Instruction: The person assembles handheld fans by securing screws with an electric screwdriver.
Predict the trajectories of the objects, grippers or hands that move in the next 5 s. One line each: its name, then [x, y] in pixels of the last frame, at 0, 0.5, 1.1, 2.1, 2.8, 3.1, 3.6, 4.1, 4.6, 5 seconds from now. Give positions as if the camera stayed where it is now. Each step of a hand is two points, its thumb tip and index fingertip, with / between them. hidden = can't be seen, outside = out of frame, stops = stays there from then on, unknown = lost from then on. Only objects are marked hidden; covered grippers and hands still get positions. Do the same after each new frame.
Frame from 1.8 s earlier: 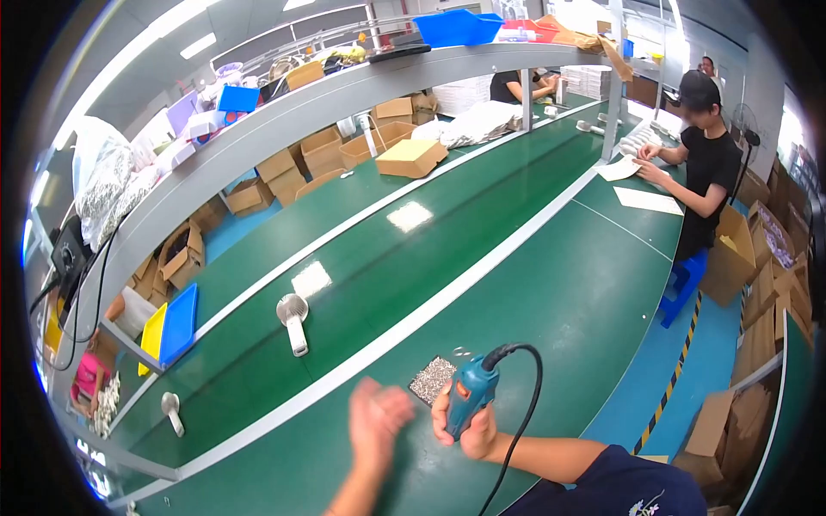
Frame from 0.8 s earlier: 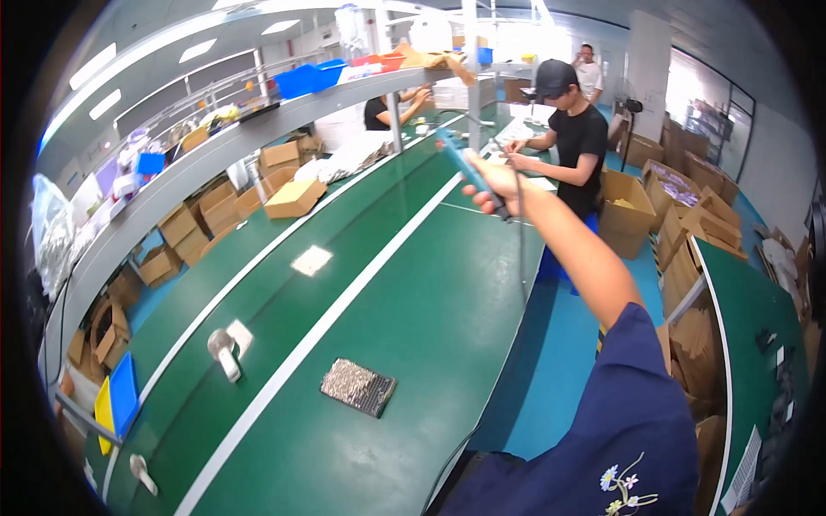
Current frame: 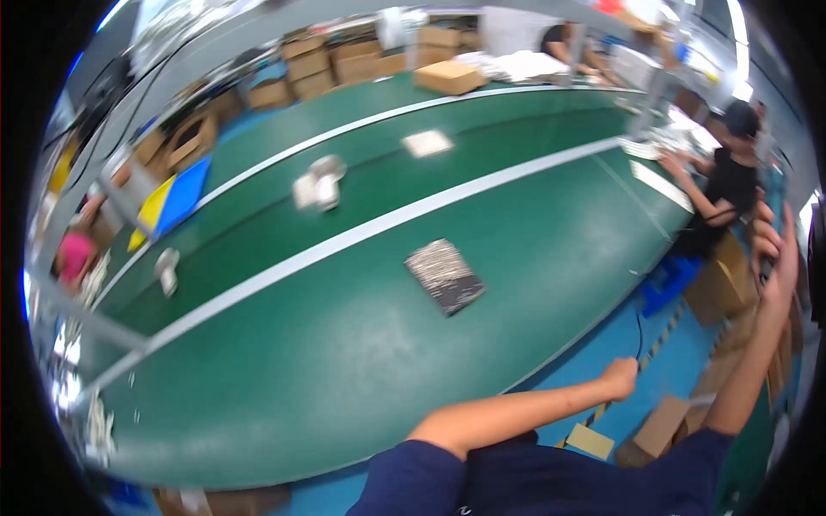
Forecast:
teal electric screwdriver: [772, 213] [710, 225] [747, 220] [742, 262] [674, 276] [585, 229] [418, 303] [580, 247] [557, 233] [499, 227]
white handheld fan: [168, 270] [168, 270] [168, 270] [168, 270] [168, 270] [168, 270] [168, 270] [192, 256] [316, 248] [362, 256]
left hand: [624, 381]/[626, 373] [389, 454]/[386, 442] [365, 486]/[363, 479] [406, 478]/[409, 468] [502, 413]/[509, 394] [498, 447]/[508, 419] [228, 310]/[223, 306] [198, 255]/[199, 256] [306, 322]/[320, 313] [392, 326]/[381, 314]
right hand: [780, 206]/[762, 193] [740, 231]/[720, 194] [766, 228]/[752, 191] [752, 270]/[746, 242] [688, 278]/[667, 274] [590, 236]/[564, 242] [432, 331]/[420, 291] [579, 288]/[555, 217] [602, 261]/[528, 201] [524, 246]/[464, 218]

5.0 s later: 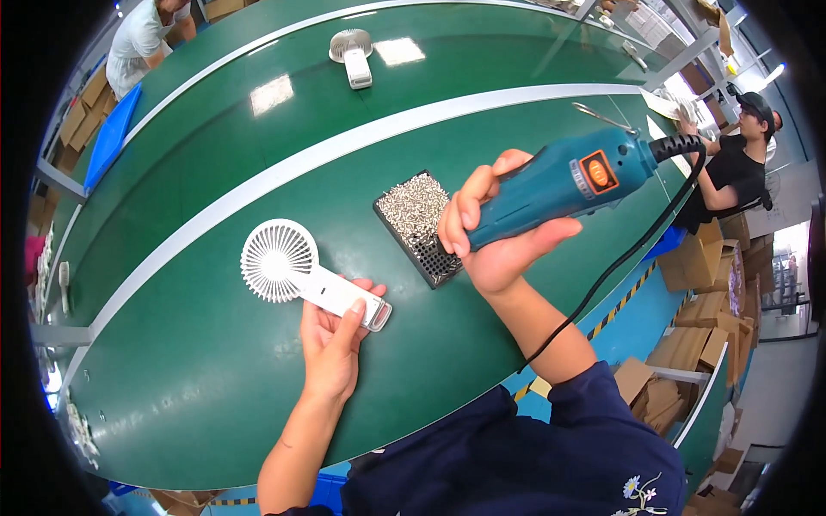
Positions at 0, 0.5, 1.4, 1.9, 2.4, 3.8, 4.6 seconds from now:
teal electric screwdriver: [555, 191] [536, 186] [567, 234] [529, 302] [511, 311] [525, 190] [534, 337]
white handheld fan: [305, 273] [307, 262] [305, 265] [311, 266] [314, 267] hidden [320, 264]
right hand: [593, 236]/[491, 159] [578, 235]/[474, 159] [636, 294]/[527, 171] [565, 399]/[473, 252] [500, 384]/[455, 266] [554, 242]/[458, 162] [573, 414]/[466, 285]

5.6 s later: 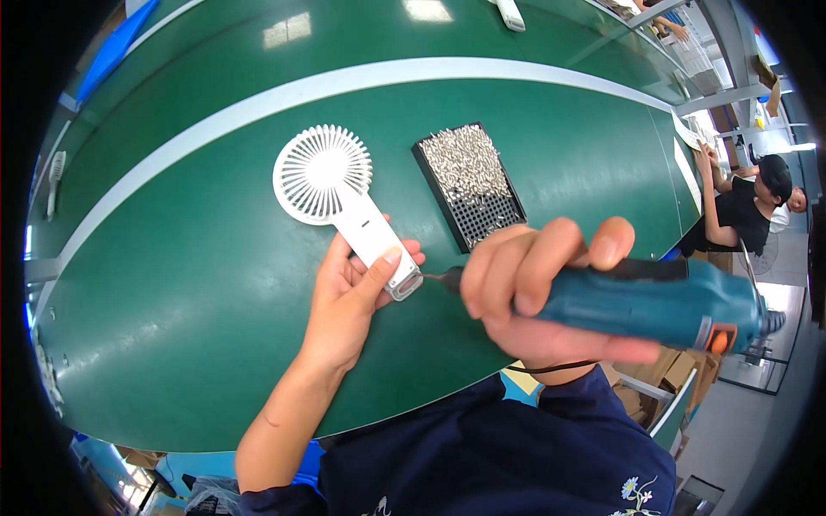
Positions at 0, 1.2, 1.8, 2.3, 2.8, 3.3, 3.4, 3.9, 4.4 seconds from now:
teal electric screwdriver: [632, 299] [554, 272] [567, 305] [474, 292] [658, 203] [643, 208] [637, 204] [651, 254] [633, 226]
white handheld fan: [346, 204] [369, 8] stops
white handheld fan: [56, 179] [56, 179] [66, 165] [99, 149] [363, 201] [374, 199] [369, 199] [385, 223] [399, 236]
left hand: [396, 249]/[388, 220] [110, 174]/[98, 169] [67, 197]/[61, 195] [88, 171]/[98, 168] [392, 248]/[386, 216] [403, 250]/[394, 218] [401, 248]/[391, 217] [448, 301]/[417, 257] [457, 303]/[430, 269]
right hand: [647, 371]/[601, 246] [564, 298]/[515, 244] [535, 342]/[523, 279] [464, 345]/[429, 258] [681, 252]/[626, 153] [660, 252]/[601, 163] [655, 249]/[592, 161] [702, 297]/[661, 196] [688, 254]/[616, 169]

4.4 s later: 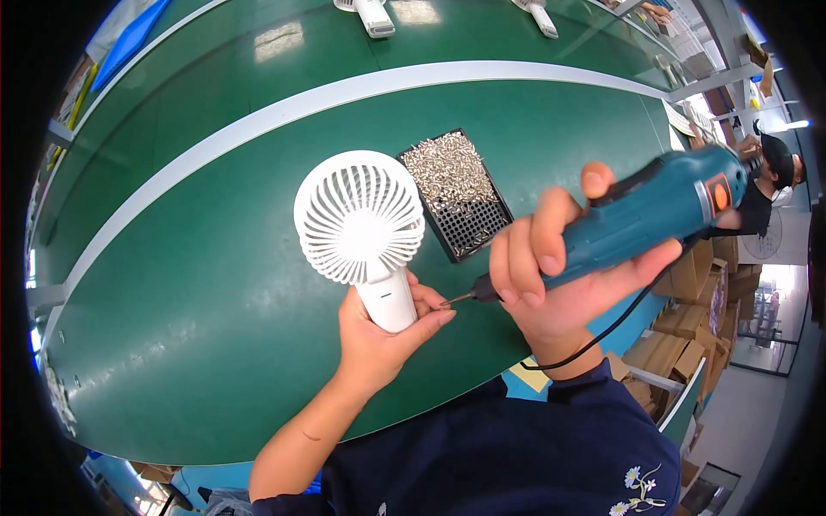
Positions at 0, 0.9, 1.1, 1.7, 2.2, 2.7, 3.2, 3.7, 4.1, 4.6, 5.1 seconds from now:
teal electric screwdriver: [622, 226] [620, 212] [627, 236] [600, 356] [593, 363] [646, 214] [632, 197] [644, 221] [627, 209] [624, 270] [620, 235]
white handheld fan: [370, 252] [382, 248] [369, 238] [350, 239] [350, 240] [344, 238] [347, 235] [360, 246] [354, 247] [376, 246] [378, 251]
left hand: [443, 312]/[414, 279] [446, 320]/[425, 283] [414, 283]/[413, 264] [376, 256]/[394, 250] [376, 257]/[394, 253] [407, 285]/[387, 249] [408, 294]/[388, 249] [425, 293]/[402, 263] [424, 291]/[401, 265] [442, 295]/[413, 273] [438, 292]/[416, 277]
right hand: [685, 251]/[599, 164] [675, 236]/[574, 170] [683, 267]/[606, 188] [605, 366]/[562, 317] [544, 373]/[530, 325] [679, 275]/[635, 167] [666, 236]/[599, 151] [683, 259]/[632, 168] [674, 257]/[615, 159] [670, 323]/[616, 215] [670, 269]/[613, 182]

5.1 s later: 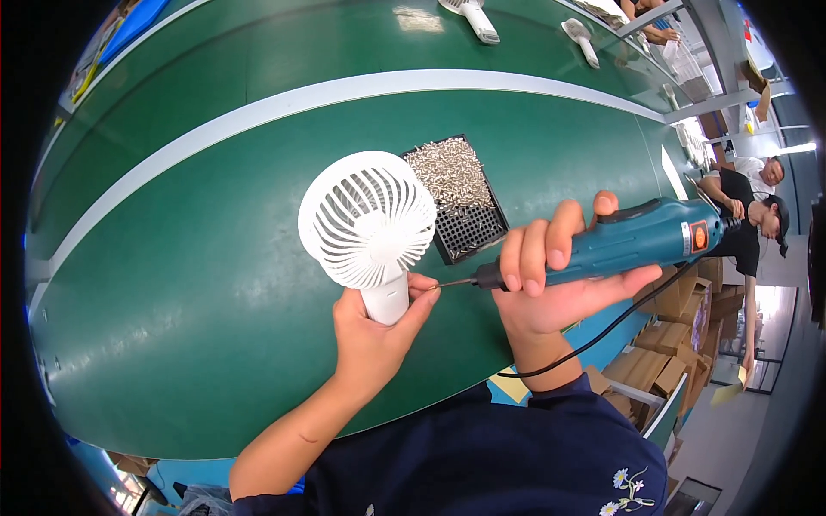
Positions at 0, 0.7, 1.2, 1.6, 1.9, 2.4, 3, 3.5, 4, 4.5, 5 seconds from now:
teal electric screwdriver: [613, 245] [618, 247] [592, 364] [570, 387] [562, 384] [593, 253] [519, 227] [468, 238] [467, 238] [472, 230] [487, 227]
white handheld fan: [376, 249] [358, 234] [353, 227] [354, 226] [355, 226] [336, 222] [299, 14] outside stops
left hand: [431, 293]/[411, 277] [398, 276]/[400, 256] [372, 251]/[389, 241] [373, 253]/[392, 242] [373, 253]/[391, 244] [392, 289]/[370, 225] [274, 50]/[271, 50] unknown
right hand: [659, 279]/[610, 195] [661, 276]/[612, 196] [610, 414]/[557, 324] [582, 431]/[523, 341] [578, 429]/[517, 337] [620, 296]/[563, 221] [548, 274]/[463, 206] [505, 281]/[417, 226] [501, 284]/[422, 230] [499, 274]/[418, 217] [516, 268]/[427, 218]

